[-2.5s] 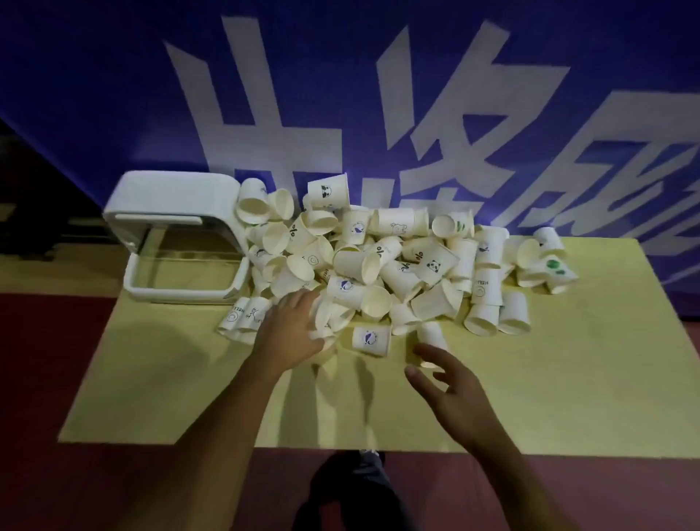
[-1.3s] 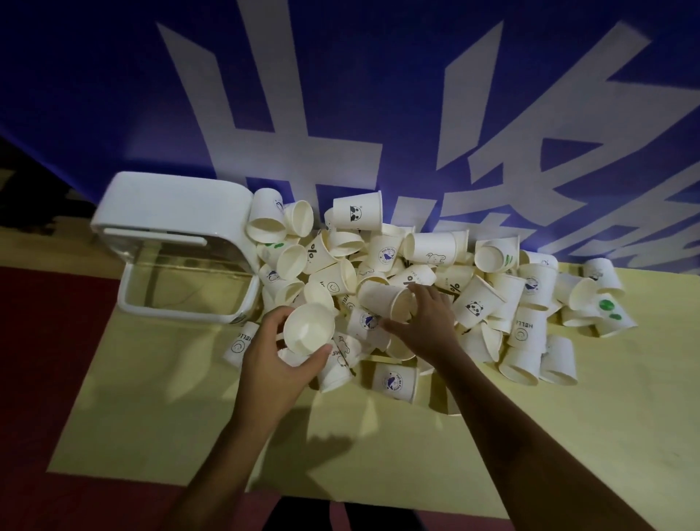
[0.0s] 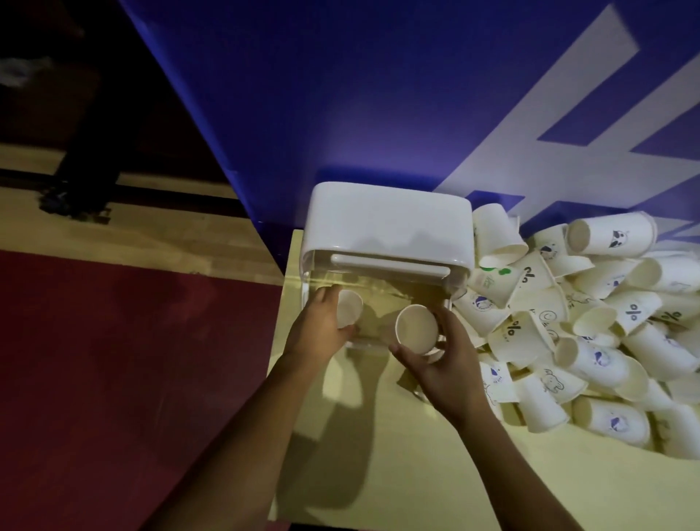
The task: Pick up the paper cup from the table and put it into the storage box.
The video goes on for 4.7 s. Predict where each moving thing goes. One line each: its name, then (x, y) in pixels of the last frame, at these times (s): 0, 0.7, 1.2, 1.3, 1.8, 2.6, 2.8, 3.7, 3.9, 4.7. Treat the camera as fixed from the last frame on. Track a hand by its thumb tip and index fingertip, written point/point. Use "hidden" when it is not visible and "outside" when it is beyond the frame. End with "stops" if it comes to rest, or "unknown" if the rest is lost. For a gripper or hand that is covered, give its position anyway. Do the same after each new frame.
white paper cup: (347, 309) (323, 312) hidden hidden hidden hidden hidden hidden hidden hidden
white paper cup: (417, 330) (347, 308) (337, 315) stops
white paper cup: (498, 233) (498, 233) (498, 233) (498, 233) (498, 233) (498, 243) (500, 241) (499, 253) (494, 259) (463, 302)
paper cup with panda print: (612, 234) (612, 234) (612, 234) (612, 234) (612, 234) (612, 234) (614, 235) (639, 267) (664, 287) (598, 340)
left hand: (355, 327)/(341, 288) (309, 314)/(326, 295) (317, 315)/(328, 298) (316, 315)/(325, 296) (469, 330)/(464, 295) (484, 254)/(525, 248) (490, 256)/(527, 241) (492, 257)/(535, 254) (495, 253)/(533, 253) (473, 340)/(459, 270)
right hand: (394, 348)/(426, 309) (326, 327)/(357, 283) (323, 331)/(345, 287) (323, 330)/(344, 286) (445, 356)/(456, 331) (661, 288)/(659, 273) (652, 239)/(638, 239) (676, 264)/(652, 271) (694, 285)/(683, 294) (634, 341)/(617, 322)

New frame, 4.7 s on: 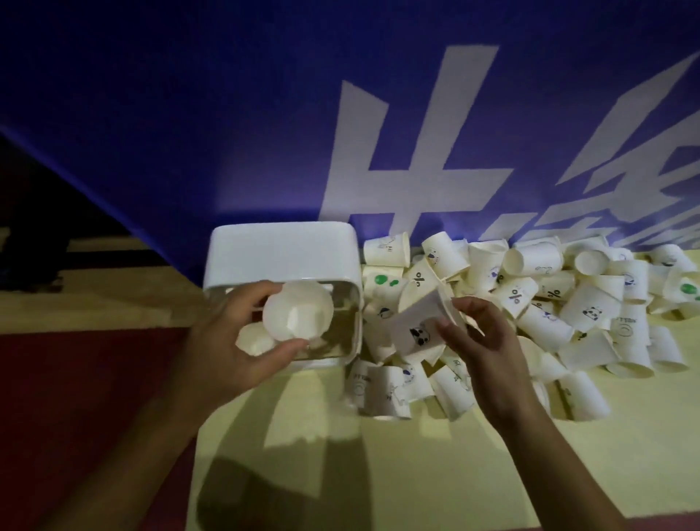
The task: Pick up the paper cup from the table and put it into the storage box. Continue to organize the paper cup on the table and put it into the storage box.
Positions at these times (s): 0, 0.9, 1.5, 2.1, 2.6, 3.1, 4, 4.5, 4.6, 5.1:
white paper cup: (297, 313) (236, 339) (254, 340) hidden hidden hidden hidden hidden hidden hidden
paper cup with panda print: (422, 325) (304, 361) (298, 354) (256, 339) (256, 343) stops
paper cup with panda print: (591, 307) (591, 307) (591, 307) (591, 307) (591, 307) (591, 307) (593, 300) (649, 304) (663, 306) (653, 311)
white paper cup: (666, 348) (666, 348) (666, 348) (666, 348) (666, 348) (666, 348) (666, 348) (669, 346) (665, 347) outside
left hand: (303, 344)/(288, 287) (242, 353)/(226, 327) (260, 357)/(244, 329) (223, 342)/(225, 322) (233, 345)/(237, 322) (267, 369)/(270, 350) (627, 319)/(584, 287) (679, 323)/(645, 277) (695, 327)/(660, 278) outside/(644, 284)
right hand: (440, 321)/(448, 307) (288, 383)/(313, 335) (276, 374)/(305, 329) (224, 362)/(257, 316) (231, 358)/(254, 313) (309, 377)/(323, 348) (683, 414)/(680, 401) (675, 352)/(693, 373) (666, 345)/(673, 369) outside

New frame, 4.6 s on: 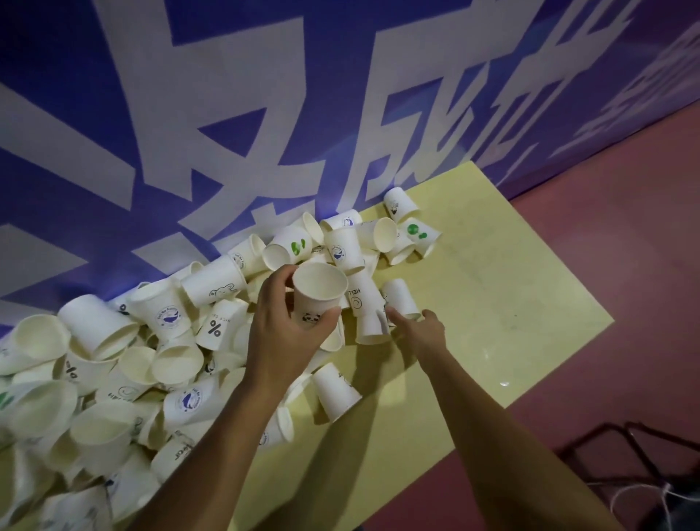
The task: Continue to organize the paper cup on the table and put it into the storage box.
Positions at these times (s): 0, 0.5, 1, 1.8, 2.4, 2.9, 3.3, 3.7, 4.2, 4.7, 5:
paper cup with panda print: (317, 294) (285, 316) outside outside outside outside outside outside outside outside outside
white paper cup: (400, 300) (426, 308) (195, 423) outside outside hidden hidden hidden hidden hidden hidden
left hand: (338, 311)/(297, 268) (315, 336)/(273, 286) outside outside outside outside outside outside outside outside/(32, 482) (253, 399)/(235, 352)
right hand: (387, 306)/(417, 316) (418, 315)/(451, 302) (155, 456)/(209, 380) outside outside outside outside outside outside (167, 526)/(168, 499) (346, 421)/(345, 398)

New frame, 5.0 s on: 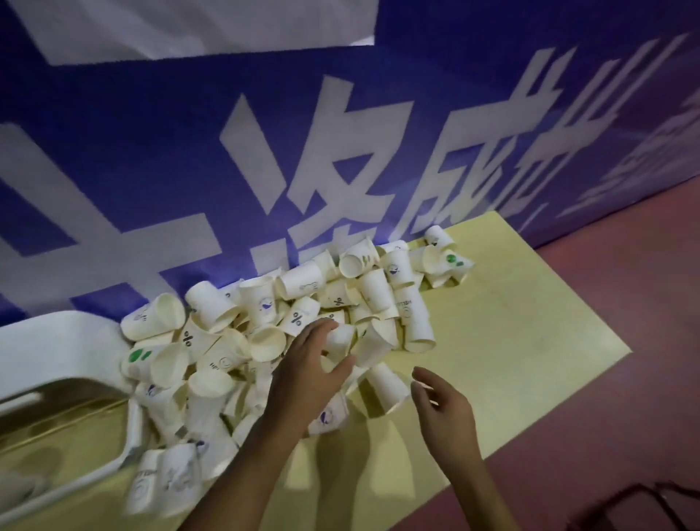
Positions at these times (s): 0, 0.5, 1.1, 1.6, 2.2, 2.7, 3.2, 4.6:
paper cup with green print: (358, 258) (359, 257) (350, 265) (345, 285) (268, 326) outside outside outside
paper cup with blue logo: (397, 268) (397, 268) (400, 265) (395, 264) (363, 312) (110, 435) outside hidden
left hand: (353, 354)/(337, 321) (377, 267)/(347, 240) (365, 260)/(336, 250) (365, 277)/(336, 264) (287, 327)/(256, 304) outside outside outside
right hand: (417, 387)/(414, 371) (459, 335)/(453, 324) (402, 258)/(415, 255) (389, 266)/(406, 253) (350, 318)/(364, 280) (35, 463)/(79, 405) outside outside

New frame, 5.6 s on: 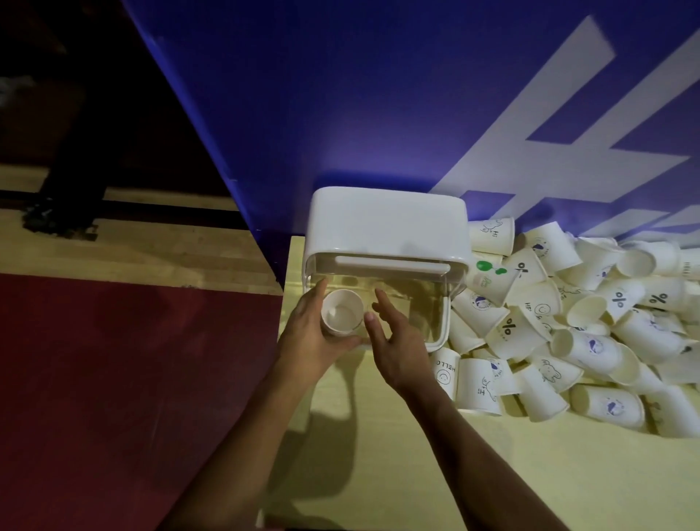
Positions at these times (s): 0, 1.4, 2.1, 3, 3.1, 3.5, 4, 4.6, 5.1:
paper cup with animal drawing: (650, 259) (647, 260) (696, 262) (608, 322) (533, 327) (314, 356) (260, 362) (280, 333) (346, 308)
white paper cup: outside outside outside outside (663, 336) (444, 326) (348, 312) (340, 311) hidden
left hand: (362, 339)/(326, 278) (661, 280)/(655, 243) outside (645, 336)/(632, 315) (575, 350)/(558, 312) (335, 388)/(306, 327) (282, 391)/(245, 335) (308, 361)/(263, 308) (363, 336)/(337, 281)
right hand: (368, 313)/(380, 288) outside outside outside (672, 359)/outside (426, 361)/(456, 305) (333, 338)/(360, 286) (326, 335)/(354, 288) (368, 306)/(362, 286)

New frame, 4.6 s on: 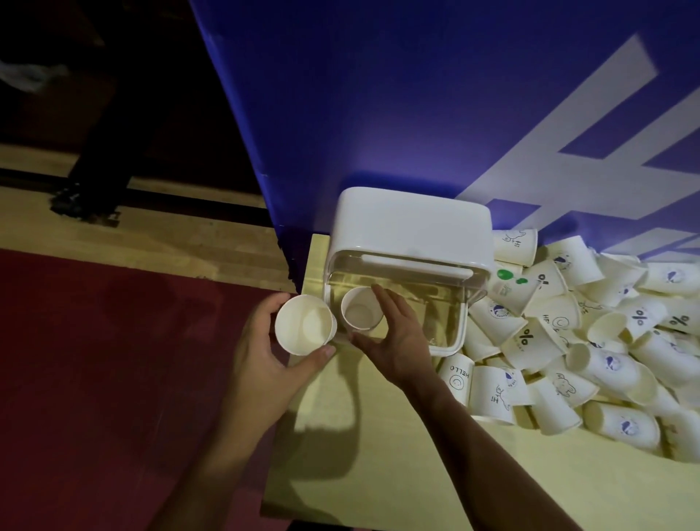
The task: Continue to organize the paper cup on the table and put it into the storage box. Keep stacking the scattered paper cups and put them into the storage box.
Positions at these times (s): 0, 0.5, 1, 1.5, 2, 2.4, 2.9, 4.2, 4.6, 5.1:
paper cup with animal drawing: (305, 325) (368, 306) (361, 311) (357, 309) (357, 309) (357, 309) (357, 309) (357, 309) (357, 309) hidden
paper cup with blue logo: (615, 280) (615, 280) (615, 280) (615, 280) (615, 280) (619, 274) (624, 266) (655, 317) (398, 354) (360, 305)
paper cup with HELLO smiley: outside outside outside outside outside outside outside outside (540, 347) (475, 344)
left hand: (333, 353)/(293, 298) (386, 334)/(364, 279) (376, 328)/(353, 284) (386, 341)/(350, 282) (625, 338)/(607, 289) outside (655, 273)/(622, 240) outside/(670, 289) (440, 383)/(403, 323) (384, 326)/(362, 282)
right hand: (347, 330)/(376, 287) (393, 305)/(387, 285) (376, 314)/(378, 295) (392, 314)/(400, 290) (662, 385)/(652, 366) outside outside outside (540, 364)/(558, 310) (472, 358)/(493, 308)

